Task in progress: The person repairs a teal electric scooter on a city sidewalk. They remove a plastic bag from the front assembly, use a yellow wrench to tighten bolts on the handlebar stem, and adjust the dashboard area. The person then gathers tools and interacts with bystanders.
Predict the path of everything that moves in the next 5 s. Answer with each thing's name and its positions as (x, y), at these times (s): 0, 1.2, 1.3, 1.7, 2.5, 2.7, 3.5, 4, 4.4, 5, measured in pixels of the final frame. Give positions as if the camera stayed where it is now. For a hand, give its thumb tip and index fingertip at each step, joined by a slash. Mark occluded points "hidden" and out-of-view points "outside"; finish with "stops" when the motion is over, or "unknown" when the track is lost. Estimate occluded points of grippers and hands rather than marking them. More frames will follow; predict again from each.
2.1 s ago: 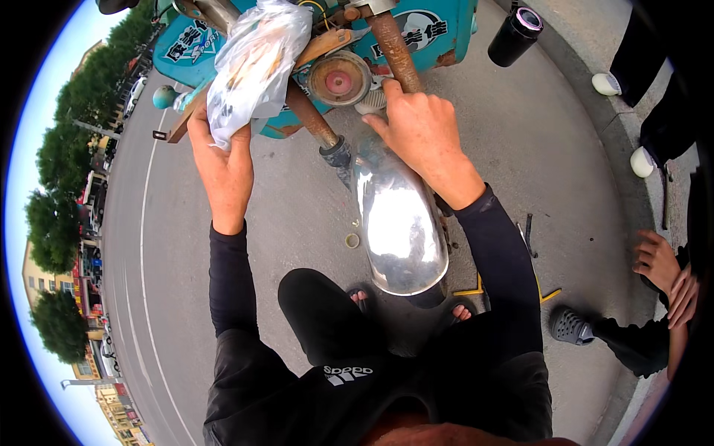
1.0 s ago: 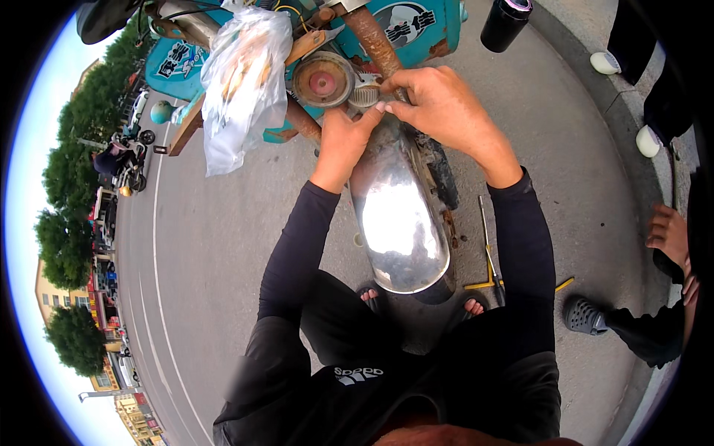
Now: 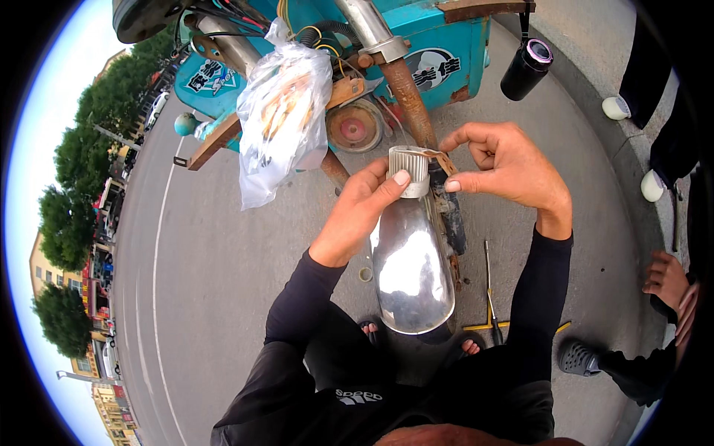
silver finned LED lamp with bracket: (409, 171) (347, 0) (388, 21) (428, 66) (468, 35) (489, 23) (466, 20) (445, 30) (423, 39) (417, 61)
translucent white plastic bag: (283, 114) (283, 114) (283, 114) (283, 114) (264, 95) (268, 91) (281, 81) (270, 86) (275, 78) (259, 123)
left hand: (406, 170)/(417, 161) (284, 4)/outside (337, 25)/(415, 16) (399, 51)/(439, 61) (254, 95)/(251, 74) (254, 89)/(250, 75) (279, 130)/(275, 87) (251, 107)/(254, 69) (267, 110)/(262, 82) (236, 90)/(226, 83)
right hand: (449, 178)/(451, 149) (480, 87)/(482, 68) (473, 91)/(478, 66) (408, 100)/(441, 67) (552, 39)/(415, 47) (553, 40)/(421, 38) (521, 34)/(423, 40) (501, 32)/(411, 47) (465, 42)/(415, 61) (393, 100)/(435, 61)

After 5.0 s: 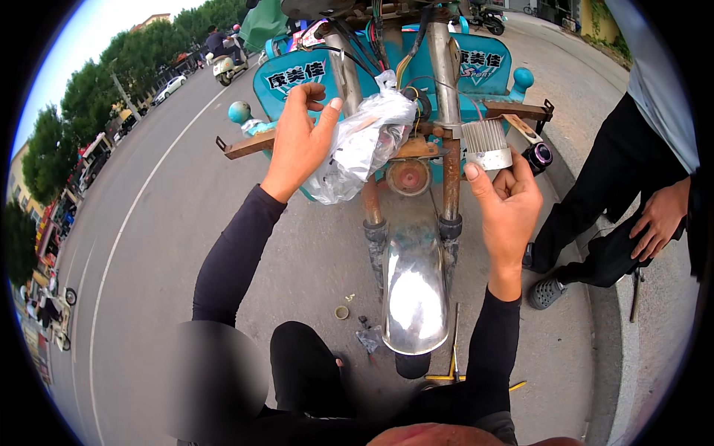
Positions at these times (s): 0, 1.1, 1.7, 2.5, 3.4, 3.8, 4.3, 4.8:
silver finned LED lamp with bracket: (486, 144) (441, 172) (421, 225) (404, 205) (377, 179) (384, 179) (409, 164) (407, 173)
left hand: (339, 103)/(322, 91) (346, 151)/(347, 141) (183, 215)/(199, 215) (399, 13)/(386, 24) (124, 223)/(127, 225) (188, 146)/(198, 157) (157, 167)/(160, 174) (183, 158)/(190, 167)
right hand: (469, 164)/(493, 147) (422, 176)/(459, 179) (390, 210)/(417, 254) (368, 187)/(383, 252) (347, 151)/(384, 218) (347, 153)/(384, 220) (382, 134)/(421, 200) (371, 159)/(404, 204)

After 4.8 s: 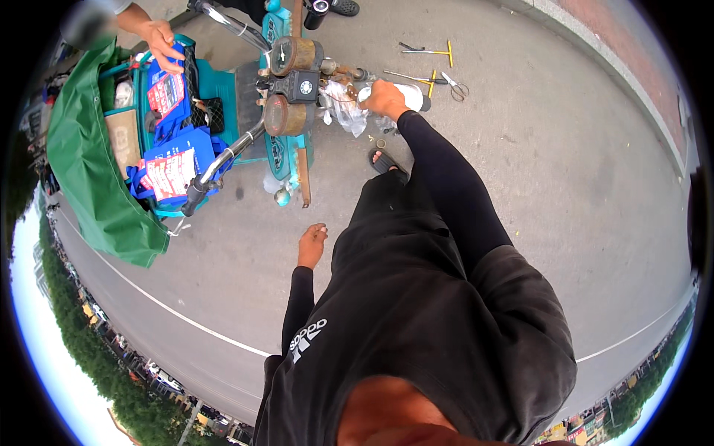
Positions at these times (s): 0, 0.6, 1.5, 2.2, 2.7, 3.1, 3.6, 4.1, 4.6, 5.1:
silver finned LED lamp with bracket: (365, 95) (366, 92) (364, 98) (365, 101) (349, 91) (343, 81) (337, 75) (352, 74) (334, 78) (325, 88)
left hand: (323, 229)/(324, 227) (331, 243)/(334, 242) (350, 107)/(369, 102) (358, 107)/(364, 102) (351, 93)/(346, 88) (339, 86)/(334, 85) (331, 82)/(332, 77) (368, 100)/(349, 99) (257, 92)/(251, 84) (228, 120)/(211, 107)
right hand: (361, 107)/(375, 98) (358, 104)/(378, 98) (362, 110)/(375, 96) (376, 112)/(367, 106) (417, 110)/(420, 110) (423, 114)/(426, 117) (347, 75)/(347, 64) (354, 87)/(357, 68) (347, 88)/(338, 67) (340, 96)/(328, 77)

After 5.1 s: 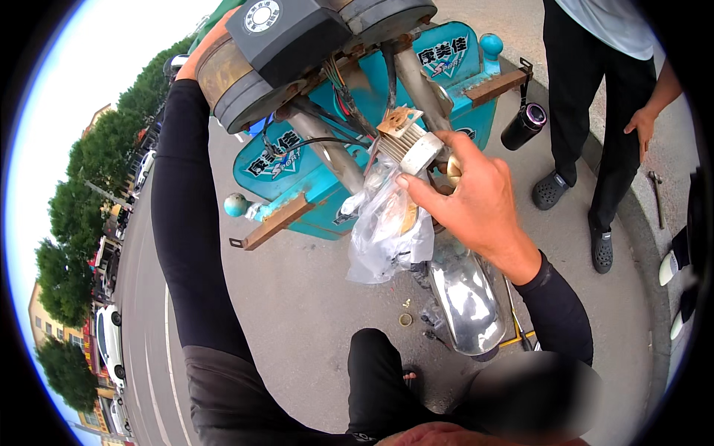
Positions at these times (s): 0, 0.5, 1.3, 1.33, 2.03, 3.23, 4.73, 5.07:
silver finned LED lamp with bracket: (409, 144) (432, 106) (402, 84) (398, 83) stops
small metal bolt: hidden hidden hidden hidden hidden (520, 246) (546, 292) (532, 312)
left hand: (254, 21)/(274, 1) (304, 16)/outside (326, 145)/(323, 130) (338, 141)/(331, 123) (404, 91)/(377, 77) stops
right hand: (409, 181)/(437, 141) (415, 131)/(461, 121) (381, 101)/(418, 97) (379, 101)/(416, 97) (395, 101)/(421, 89) (524, 233)/(513, 220) (555, 276)/(545, 282) (538, 289)/(530, 293)

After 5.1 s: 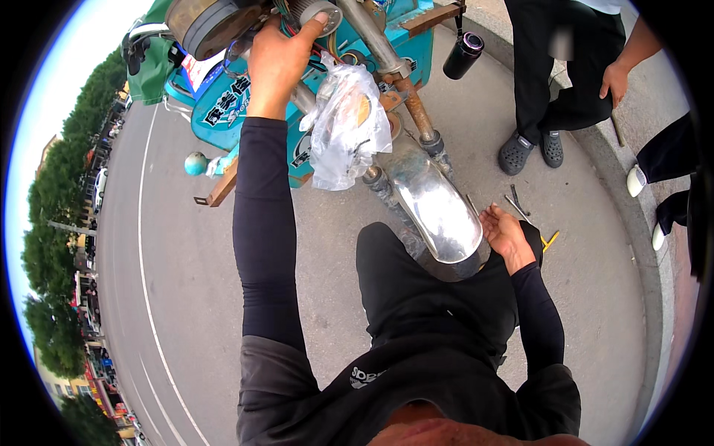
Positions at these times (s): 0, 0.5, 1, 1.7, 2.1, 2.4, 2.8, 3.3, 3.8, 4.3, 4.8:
silver finned LED lamp with bracket: (318, 14) hidden hidden hidden hidden hidden hidden (316, 11) (328, 10) (328, 8) (335, 5)
small metal bolt: (495, 223) (498, 214) (491, 199) (485, 198) (481, 192) (483, 196) (476, 174) hidden hidden hidden hidden
left hand: (326, 19)/(302, 20) (316, 11)/(299, 26) (323, 9)/(303, 23) (318, 13)/(309, 19) (324, 12)/(316, 18) (329, 8)/(307, 14) (334, 10)/(317, 17) (330, 17)/(299, 17) (341, 16)/(305, 13) stops
right hand: (495, 200)/(488, 205) (500, 194)/(491, 200) (490, 190)/(479, 178) (483, 185)/(480, 176) (482, 190)/(476, 176) (484, 191)/(476, 179) (478, 171)/(468, 163) outside outside outside outside

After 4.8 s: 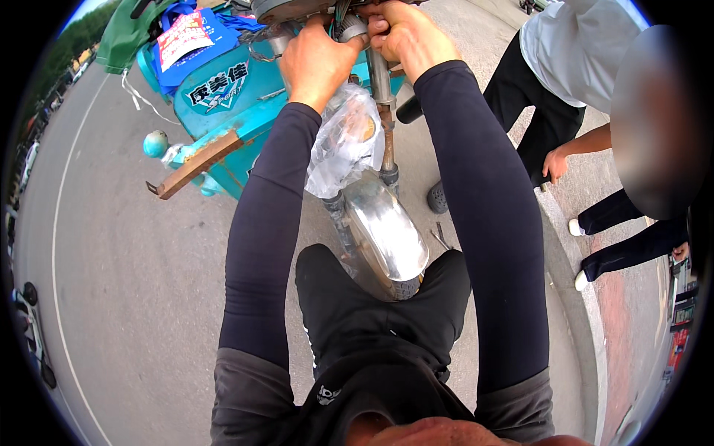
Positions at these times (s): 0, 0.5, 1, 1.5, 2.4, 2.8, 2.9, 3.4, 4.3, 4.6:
left hand: (361, 39)/(327, 22) (355, 35)/(316, 22) (342, 45)/(342, 19) (340, 46)/(340, 16) stops
right hand: (362, 7)/(354, 6) (373, 3)/(374, 4) (370, 9)/(381, 14) (349, 16)/(344, 14) (384, 44)/(374, 45) (435, 200)/(429, 190) (436, 192)/(427, 182) (394, 63)/(386, 48) (345, 17)/(352, 13) (342, 14)/(348, 11)

